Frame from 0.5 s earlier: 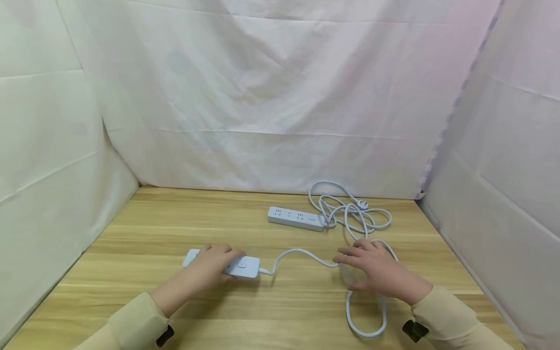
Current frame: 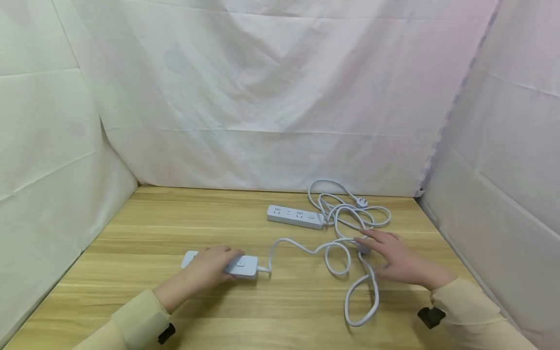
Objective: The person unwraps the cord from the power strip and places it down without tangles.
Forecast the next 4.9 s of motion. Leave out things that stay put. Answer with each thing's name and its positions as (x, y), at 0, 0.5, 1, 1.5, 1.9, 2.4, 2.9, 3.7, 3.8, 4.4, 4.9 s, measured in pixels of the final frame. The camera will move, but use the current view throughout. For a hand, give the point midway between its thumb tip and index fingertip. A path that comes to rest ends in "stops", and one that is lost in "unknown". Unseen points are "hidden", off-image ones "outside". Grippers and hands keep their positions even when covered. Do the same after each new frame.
white power strip with cord: (227, 263) (226, 263) (226, 261) (218, 258) (209, 253) (196, 250) (189, 241) (179, 226) (176, 224) (176, 217) (174, 215)
left hand: (239, 270) (237, 269) (233, 263) (222, 258) (214, 254) (201, 251) (192, 243) (179, 226) (178, 224) (176, 218) (178, 215)
right hand: (367, 258) (355, 259) (340, 261) (326, 266) (308, 268) (274, 269) (253, 256) (229, 238) (227, 235) (224, 227) (224, 224)

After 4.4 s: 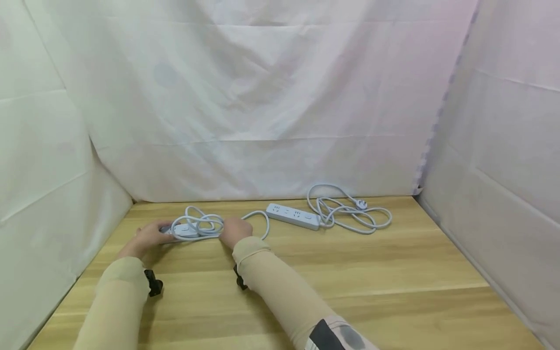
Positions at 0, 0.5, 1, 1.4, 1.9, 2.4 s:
left hand: (175, 232) (176, 229) (174, 230) (167, 228) (172, 220) (183, 229)
right hand: (224, 238) (224, 236) (221, 239) (220, 243) (234, 240) (262, 244)

